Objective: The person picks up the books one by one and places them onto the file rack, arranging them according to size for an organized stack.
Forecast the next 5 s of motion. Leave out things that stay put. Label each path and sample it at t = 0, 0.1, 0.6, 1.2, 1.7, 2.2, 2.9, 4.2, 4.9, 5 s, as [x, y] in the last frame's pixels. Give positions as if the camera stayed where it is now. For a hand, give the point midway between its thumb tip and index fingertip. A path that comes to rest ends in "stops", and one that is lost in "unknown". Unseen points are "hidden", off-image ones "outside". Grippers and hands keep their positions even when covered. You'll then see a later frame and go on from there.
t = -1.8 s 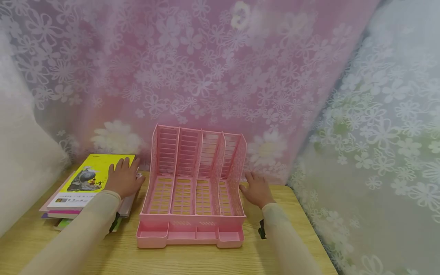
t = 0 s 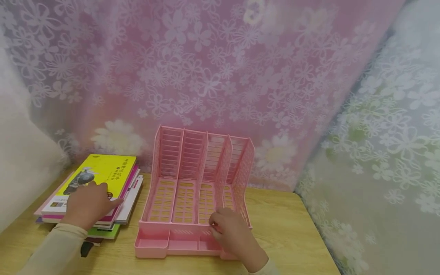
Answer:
yellow book: [91, 182] [91, 182] [92, 181] [94, 186] [94, 196] [93, 199] [91, 192] [98, 169] stops
left hand: [120, 201] [122, 202] [121, 202] [118, 211] [107, 226] [108, 225] [96, 217] [98, 198] [107, 192] [107, 191]
right hand: [215, 225] [222, 224] [237, 226] [235, 229] [236, 229] [235, 228] [235, 228] [248, 228] stops

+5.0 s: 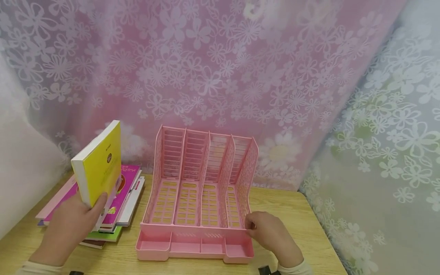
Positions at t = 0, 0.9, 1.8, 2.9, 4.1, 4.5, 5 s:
yellow book: [99, 170] [103, 173] [105, 172] [104, 170] [98, 168] [96, 163] [84, 154]
left hand: [108, 194] [106, 192] [107, 189] [108, 194] [104, 185] [102, 180] [93, 172]

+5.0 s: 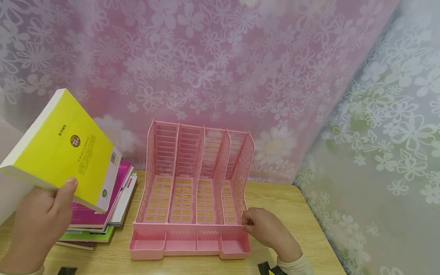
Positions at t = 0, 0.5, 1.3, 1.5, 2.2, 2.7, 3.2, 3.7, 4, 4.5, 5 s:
yellow book: [68, 153] [66, 150] [84, 156] [102, 160] [144, 169] [150, 172] [152, 177] [149, 178] [151, 179] [155, 179] [157, 170]
left hand: [78, 172] [78, 173] [96, 185] [111, 188] [152, 190] [152, 190] [153, 195] [152, 197] [154, 197] [160, 196] [162, 189]

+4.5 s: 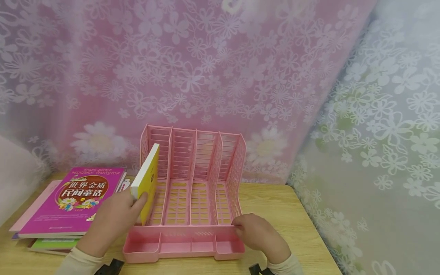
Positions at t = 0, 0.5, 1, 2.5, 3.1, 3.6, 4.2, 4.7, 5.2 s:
yellow book: [146, 183] [149, 173] [152, 174] [158, 174] stops
left hand: [151, 200] [154, 193] [158, 192] [144, 183] [145, 205] [144, 209] stops

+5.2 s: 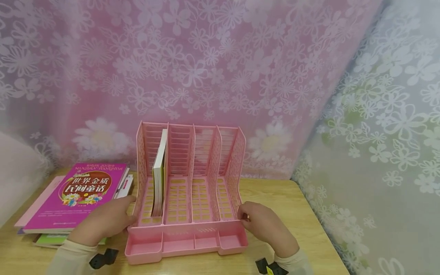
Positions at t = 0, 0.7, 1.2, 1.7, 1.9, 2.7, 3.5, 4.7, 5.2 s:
magenta book: [78, 195] [78, 195] [78, 195] [78, 195] [78, 195] [78, 195] [78, 195] [83, 197] [93, 182]
left hand: [146, 207] [146, 205] [144, 207] [143, 207] [143, 208] [129, 194] [114, 201] [116, 205] [107, 182]

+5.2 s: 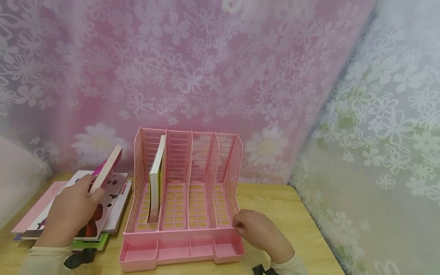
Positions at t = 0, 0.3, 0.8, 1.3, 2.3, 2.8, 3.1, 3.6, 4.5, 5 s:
magenta book: [93, 186] [92, 169] [91, 177] [93, 170] [100, 173] [101, 175] [101, 175] [101, 174] [93, 153] [91, 146]
left hand: [107, 187] [87, 170] [93, 179] [99, 179] [104, 185] [106, 185] [106, 185] [105, 185] [98, 177] [101, 170]

